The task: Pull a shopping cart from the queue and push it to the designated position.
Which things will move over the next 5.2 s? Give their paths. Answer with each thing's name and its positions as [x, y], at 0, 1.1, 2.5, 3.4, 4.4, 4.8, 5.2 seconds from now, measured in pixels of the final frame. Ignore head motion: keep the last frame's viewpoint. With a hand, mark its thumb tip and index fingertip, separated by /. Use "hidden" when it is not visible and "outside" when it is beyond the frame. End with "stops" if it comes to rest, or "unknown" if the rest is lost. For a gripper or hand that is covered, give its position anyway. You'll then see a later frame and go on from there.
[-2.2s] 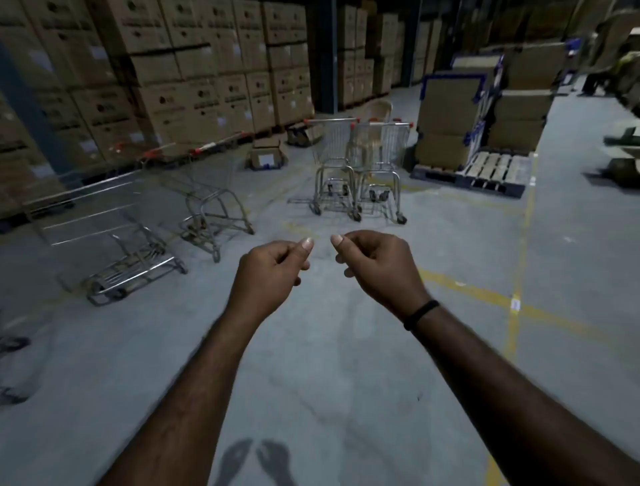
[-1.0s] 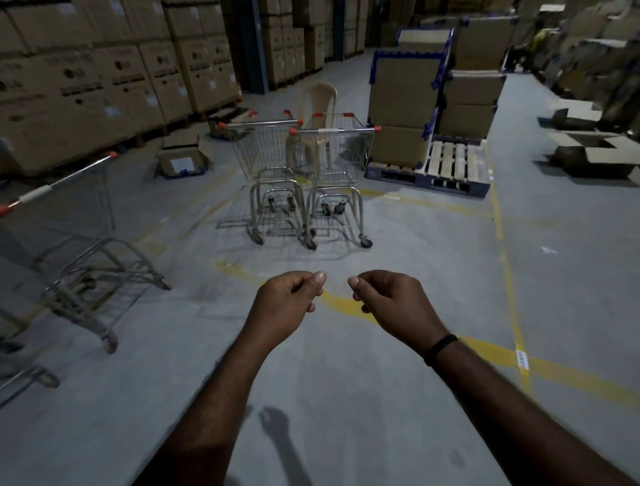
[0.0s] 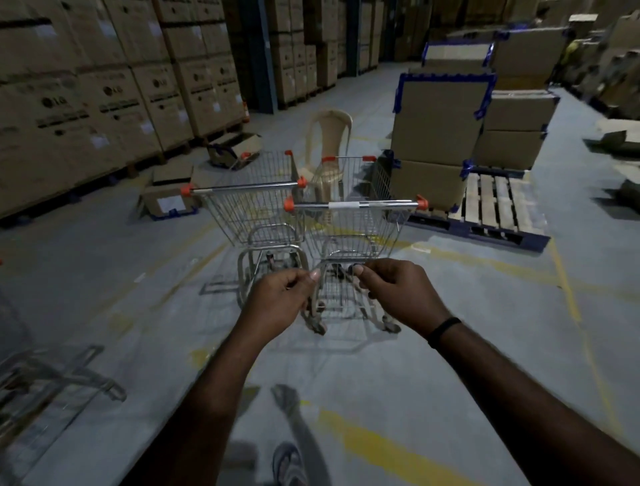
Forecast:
wire shopping cart with orange corners and white handle label: [350, 222] [351, 211] [369, 230] [422, 273] [480, 407] outside outside
left hand: [316, 269]/[314, 290] [335, 202]/[327, 209] [319, 224]/[309, 231] [321, 230]/[312, 243] [338, 289]/[339, 291] [317, 328]/[326, 324] [278, 394]/[305, 380]
right hand: [356, 266]/[356, 278] [355, 203]/[364, 209] [334, 227]/[352, 241] [323, 245]/[332, 275] [318, 303]/[306, 337] [288, 341]/[267, 382] [242, 400]/[223, 459]

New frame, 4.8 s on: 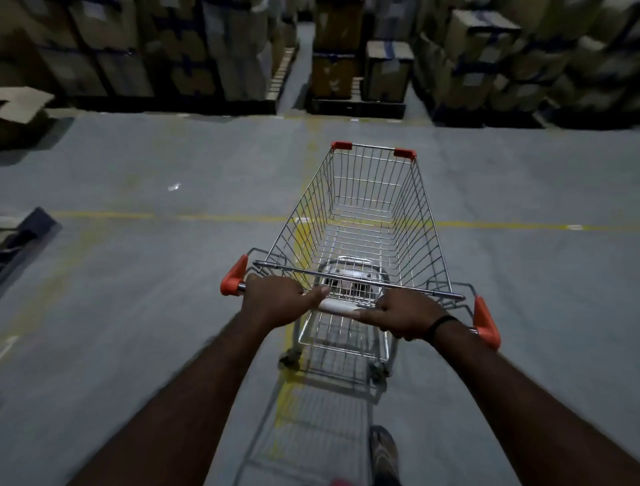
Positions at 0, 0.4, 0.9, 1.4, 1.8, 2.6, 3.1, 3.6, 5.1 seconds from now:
wire shopping cart with orange corners and white handle label: [358, 233] [445, 240] [564, 232] [621, 199] [628, 166] outside outside outside outside
left hand: [327, 287]/[296, 308] [404, 291]/[363, 303] [510, 281]/[472, 269] [566, 241]/[523, 229] [563, 198]/[535, 197] [620, 147]/[591, 159] outside/[637, 141] outside outside
right hand: [353, 311]/[388, 329] [427, 320]/[457, 326] [533, 306]/[543, 294] [585, 265]/[598, 257] [586, 211]/[593, 220] [634, 157]/outside outside outside outside

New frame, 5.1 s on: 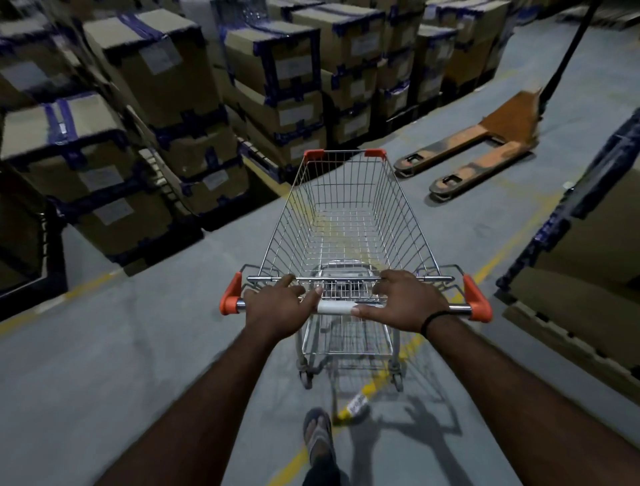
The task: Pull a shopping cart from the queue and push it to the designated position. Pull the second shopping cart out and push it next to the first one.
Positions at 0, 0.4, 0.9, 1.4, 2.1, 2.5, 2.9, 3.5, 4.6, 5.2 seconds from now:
wire shopping cart with orange corners and white handle label: [346, 233] [319, 177] [303, 143] [302, 125] [313, 112] [324, 130] [324, 130] hidden hidden hidden
left hand: [321, 287]/[306, 290] [309, 226]/[297, 236] [312, 185]/[300, 198] [326, 160]/[310, 175] [318, 154]/[310, 157] [291, 219]/[285, 216] [233, 476]/[222, 474] unknown
right hand: [354, 310]/[372, 293] [337, 241]/[352, 232] [337, 179]/[346, 188] [343, 146]/[347, 157] [330, 137]/[329, 141] [291, 198]/[291, 208] [210, 423]/[218, 429] unknown

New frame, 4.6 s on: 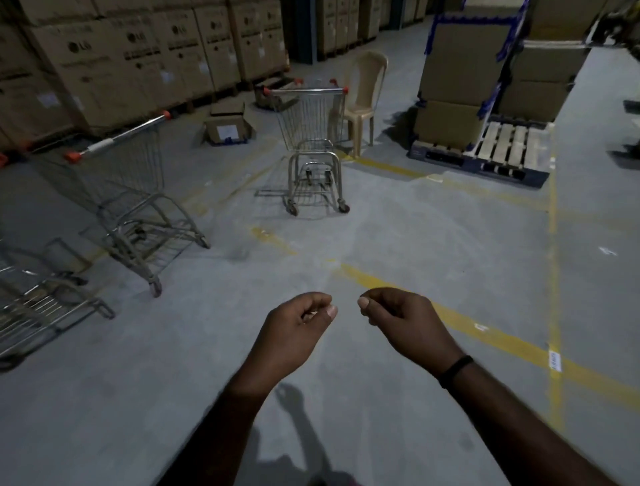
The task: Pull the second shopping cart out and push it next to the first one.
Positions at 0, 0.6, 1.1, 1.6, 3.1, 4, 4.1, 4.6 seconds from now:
wire shopping cart with orange corners and plain chrome handle: [312, 130] [312, 130] [312, 130] [312, 130] [329, 125] [357, 135] [360, 136] [373, 139]
left hand: [333, 307]/[333, 298] [314, 175]/[312, 170] [293, 124]/[285, 127] [281, 95]/[278, 94] [290, 93]/[290, 95] [294, 99]/[293, 105] [296, 99]/[294, 105] [306, 100]/[303, 106]
right hand: [360, 298]/[360, 308] [327, 164]/[328, 173] [303, 121]/[304, 119] [286, 95]/[293, 95] [291, 91]/[304, 99] [294, 99]/[309, 110] [295, 99]/[309, 111] [304, 97]/[317, 113]

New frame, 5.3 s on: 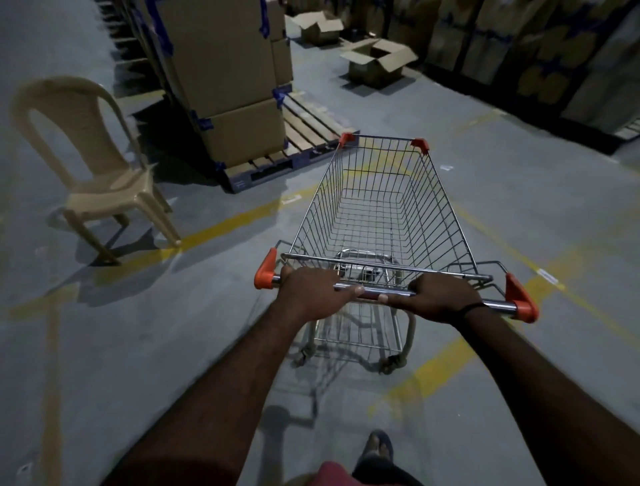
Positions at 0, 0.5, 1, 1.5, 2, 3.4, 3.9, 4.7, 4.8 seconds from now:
wire shopping cart with orange corners and plain chrome handle: [374, 220] [446, 199] [515, 188] [550, 188] [608, 223] outside outside hidden hidden
left hand: [362, 285]/[330, 293] [410, 252]/[378, 249] [458, 241]/[414, 243] [484, 242]/[448, 234] [515, 263]/[479, 251] outside outside outside outside
right hand: [380, 299]/[419, 309] [419, 274]/[456, 295] [461, 257]/[496, 289] [482, 250]/[513, 296] [508, 273]/[532, 328] outside outside outside outside

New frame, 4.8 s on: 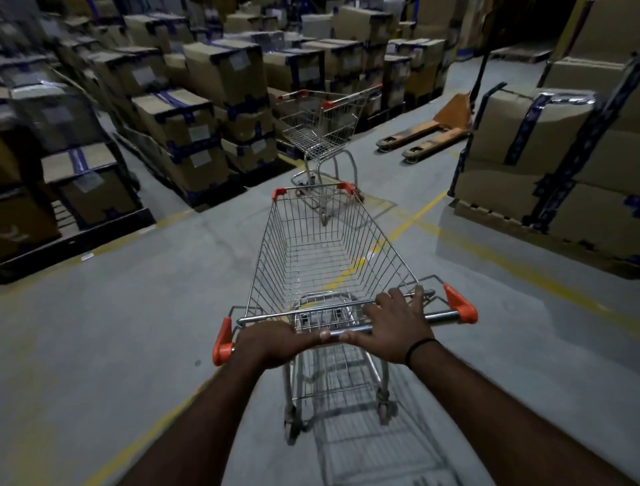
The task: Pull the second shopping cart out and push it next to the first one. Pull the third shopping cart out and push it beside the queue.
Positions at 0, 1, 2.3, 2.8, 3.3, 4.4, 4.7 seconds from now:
wire shopping cart with orange corners and plain chrome handle: [322, 265] [311, 156] [293, 104] [280, 93] [285, 88] [301, 91] [301, 91]
left hand: [332, 334]/[289, 357] [333, 188]/[314, 220] [306, 125]/[292, 146] [292, 112]/[281, 131] [292, 109]/[279, 126] [280, 123]/[269, 132] [293, 145]/[283, 157]
right hand: [341, 331]/[366, 311] [337, 192]/[362, 196] [310, 127]/[321, 134] [295, 116]/[308, 122] [296, 110]/[302, 118] [284, 117]/[277, 123] [295, 140]/[283, 149]

